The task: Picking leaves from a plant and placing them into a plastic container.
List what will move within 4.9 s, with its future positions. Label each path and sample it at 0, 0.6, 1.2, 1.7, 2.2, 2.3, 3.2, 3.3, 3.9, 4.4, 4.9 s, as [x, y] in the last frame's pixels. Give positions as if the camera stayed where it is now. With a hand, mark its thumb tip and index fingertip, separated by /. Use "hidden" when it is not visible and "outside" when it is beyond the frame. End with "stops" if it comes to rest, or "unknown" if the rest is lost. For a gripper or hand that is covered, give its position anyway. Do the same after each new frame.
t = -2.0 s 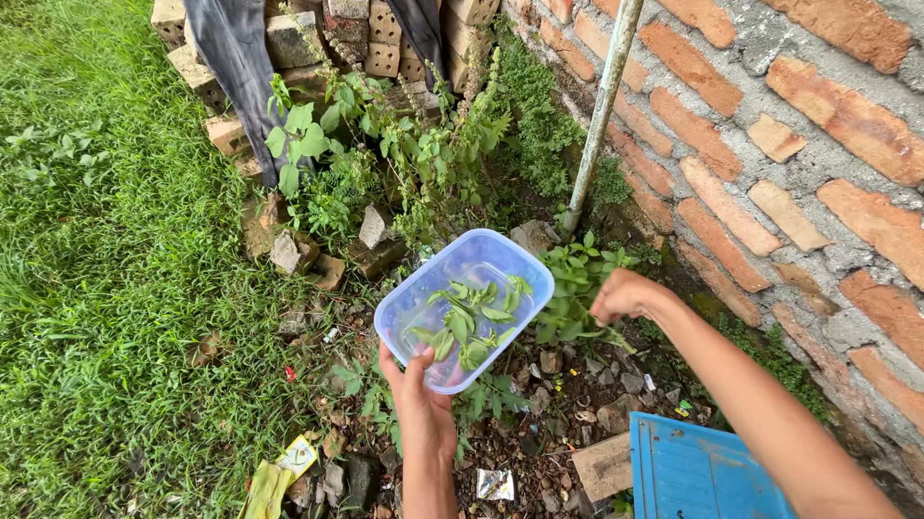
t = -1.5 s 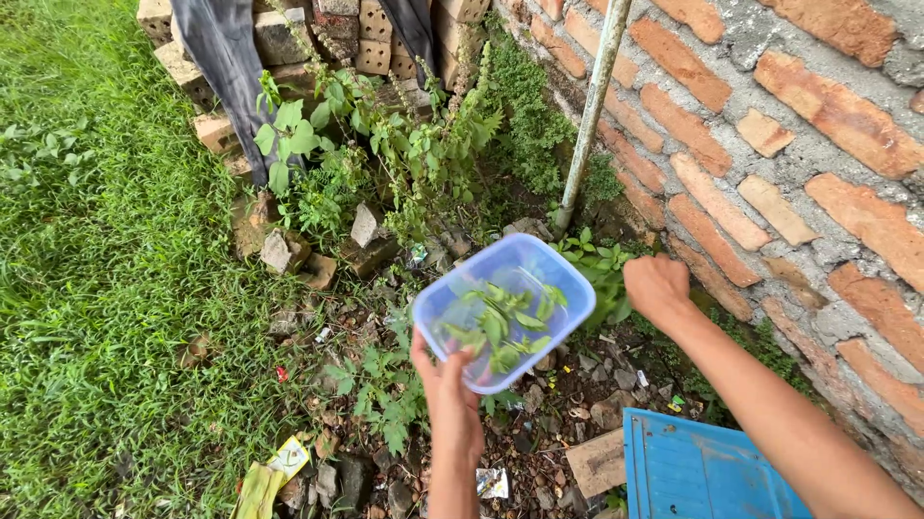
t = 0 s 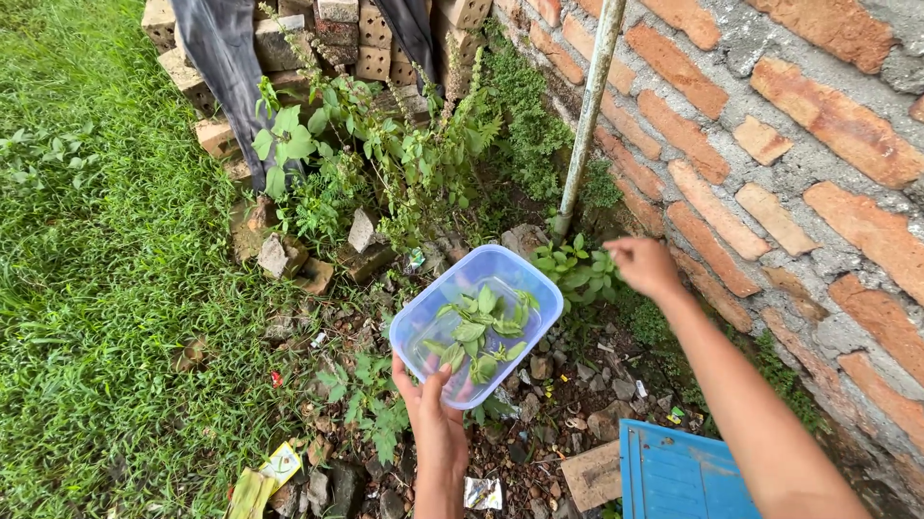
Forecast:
translucent blue plastic container: [476, 326] [487, 326] [507, 338] [471, 317] [590, 399] [590, 407] [544, 391] [541, 391] [538, 389] [555, 394] [562, 394]
green leaf: hidden hidden hidden hidden [538, 300] [538, 300] [538, 300] [538, 300] [554, 328] [571, 346] [585, 353]
left hand: [452, 376]/[402, 341] [459, 376]/[409, 338] [478, 383]/[428, 346] [450, 368]/[393, 336] [557, 437]/[513, 379] [559, 444]/[517, 386] [521, 428]/[480, 406] [518, 429]/[482, 407] [517, 430]/[472, 405] [530, 433]/[484, 418] [540, 435]/[500, 402]
right hand: [615, 249]/[604, 242] [620, 295]/[617, 294] [628, 308]/[628, 310] [609, 285]/[616, 295] [637, 299]/[634, 305] [632, 297]/[632, 301] [569, 307]/[561, 307] [550, 291]/[542, 296] [556, 313]/[553, 313] [577, 342]/[578, 343] [593, 342]/[588, 345]

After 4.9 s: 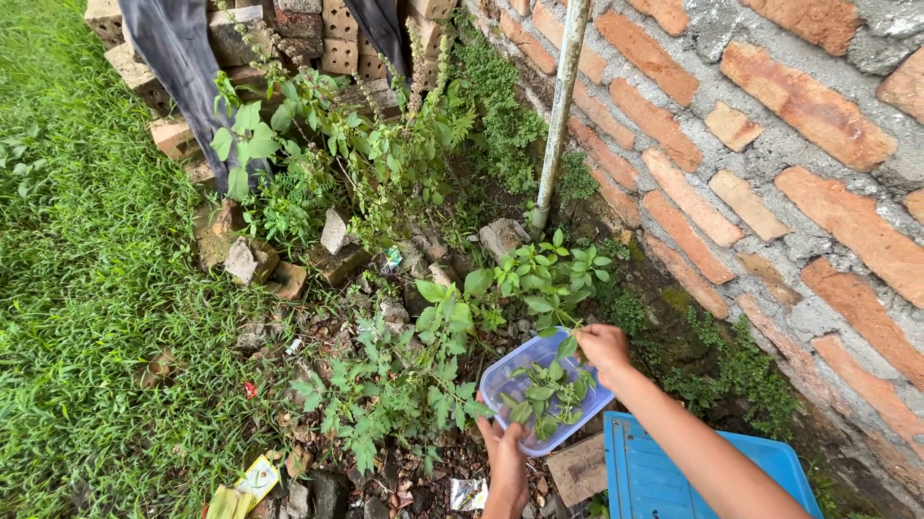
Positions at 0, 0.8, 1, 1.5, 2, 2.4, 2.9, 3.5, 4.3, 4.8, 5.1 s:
translucent blue plastic container: [546, 389] [550, 386] [548, 384] [541, 374] [538, 377] [531, 374] [531, 374] [532, 368] [535, 357] [532, 357] [527, 363]
left hand: [524, 431]/[484, 400] [528, 432]/[485, 396] [529, 430]/[484, 386] [523, 417]/[480, 383] [518, 417]/[475, 383] [511, 414]/[469, 390] [510, 412]/[472, 391] [514, 410]/[495, 389] [513, 401]/[470, 363] [511, 397]/[476, 369] [507, 402]/[494, 381]
right hand: [575, 335]/[570, 338] [575, 328]/[597, 280] [575, 347]/[580, 282] [553, 342]/[562, 344] [530, 306]/[531, 291] [543, 300]/[532, 287] [543, 303]/[537, 303] [547, 318]/[543, 319] [551, 280]/[554, 276] [542, 307]/[558, 319] [534, 288]/[525, 286]

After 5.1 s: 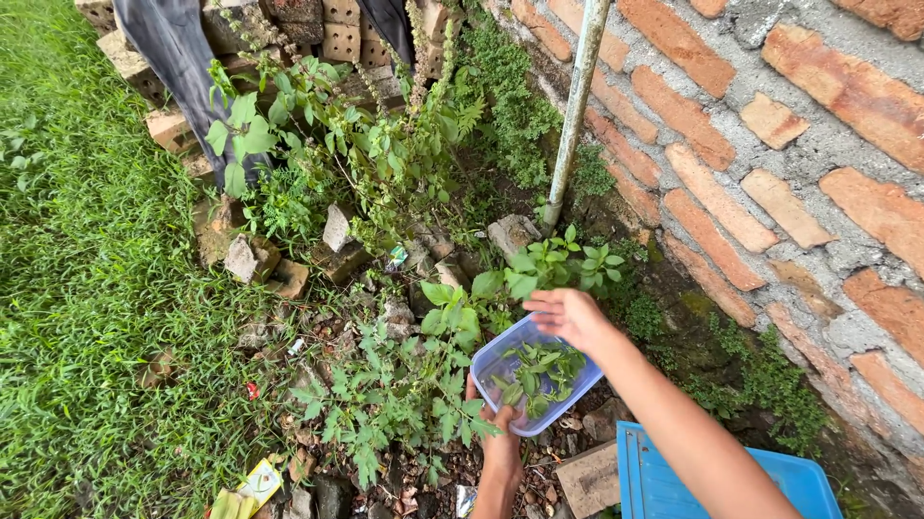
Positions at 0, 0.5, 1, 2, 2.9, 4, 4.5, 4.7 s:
left hand: [516, 413]/[502, 390] [514, 419]/[468, 374] [515, 419]/[470, 376] [513, 412]/[467, 371] [512, 413]/[467, 382] [508, 422]/[490, 397] stops
right hand: [546, 295]/[536, 292] [539, 285]/[538, 284] [566, 312]/[549, 317] [558, 282]/[549, 289] [550, 289]/[549, 285] [561, 293]/[556, 295] [569, 317]/[558, 315] [549, 295]/[560, 281]

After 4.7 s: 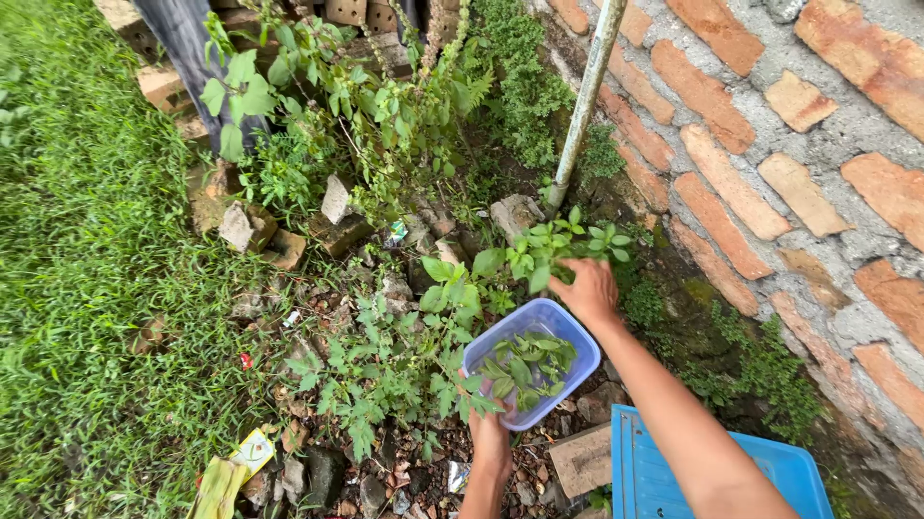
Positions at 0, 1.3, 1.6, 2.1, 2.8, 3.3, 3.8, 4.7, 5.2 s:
translucent blue plastic container: [530, 363] [532, 365] [531, 368] [530, 364] [530, 370] [529, 367] [517, 377] [528, 378] [529, 384]
left hand: [505, 404]/[492, 377] [507, 408]/[464, 378] [509, 409]/[463, 377] [504, 405]/[460, 380] [502, 410]/[484, 387] [506, 412]/[459, 381] [492, 416]/[497, 417] [512, 419]/[463, 374] [513, 426]/[483, 397]
right hand: [551, 277]/[563, 264] [565, 282]/[564, 280] [561, 282]/[558, 278] [541, 322]/[542, 332] [568, 279]/[570, 283] [548, 289]/[552, 299] [554, 285]/[555, 284] [516, 282]/[525, 261] [532, 289]/[535, 294]

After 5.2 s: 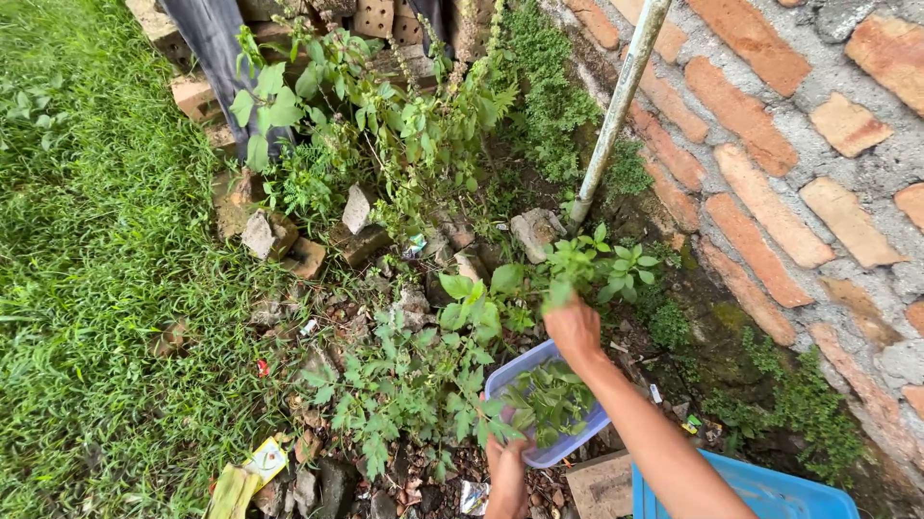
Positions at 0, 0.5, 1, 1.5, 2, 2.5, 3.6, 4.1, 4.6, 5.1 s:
translucent blue plastic container: [549, 401] [556, 405] [556, 393] [545, 388] [546, 399] [555, 405] [547, 407] [541, 406] [538, 418] [537, 420]
left hand: [531, 444]/[500, 412] [531, 446]/[493, 414] [536, 434]/[514, 406] [527, 431]/[477, 387] [523, 445]/[476, 397] [530, 447]/[504, 416] [526, 450]/[481, 403] [519, 441]/[510, 420] [523, 457]/[509, 426] [518, 458]/[484, 432]
right hand: [553, 304]/[556, 308] [586, 315]/[590, 317] [580, 330]/[587, 315] [543, 366]/[547, 337] [556, 333]/[548, 323] [572, 333]/[567, 327] [563, 335]/[563, 342] [544, 360]/[543, 361] [518, 312]/[519, 309] [540, 328]/[536, 333]

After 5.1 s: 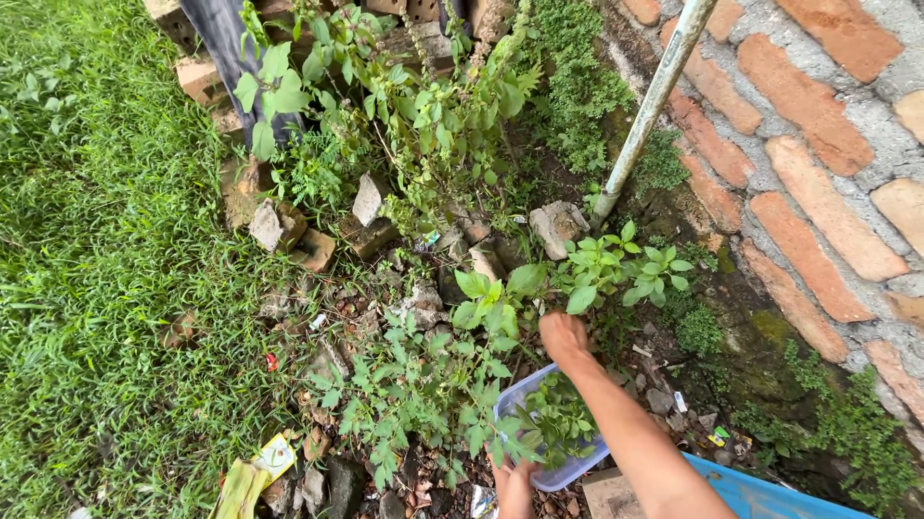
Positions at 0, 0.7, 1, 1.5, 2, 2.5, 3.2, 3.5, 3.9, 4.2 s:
translucent blue plastic container: [554, 425] [576, 409] [596, 410] [587, 411] [594, 410] [610, 387] [615, 363] [615, 366] stops
left hand: [535, 465]/[498, 435] [549, 452]/[505, 402] [566, 454]/[519, 398] [559, 451]/[515, 406] [566, 452]/[518, 398] [582, 427]/[534, 369] [587, 402]/[538, 347] [586, 404]/[539, 349] stops
right hand: [559, 328]/[555, 333] [578, 364]/[582, 376] [651, 274]/[669, 290] [662, 282]/[667, 278] [652, 290]/[661, 286] [655, 296]/[661, 283] [641, 284]/[646, 292] [650, 283]/[646, 259] [680, 307]/[671, 303] [659, 314]/[657, 313]

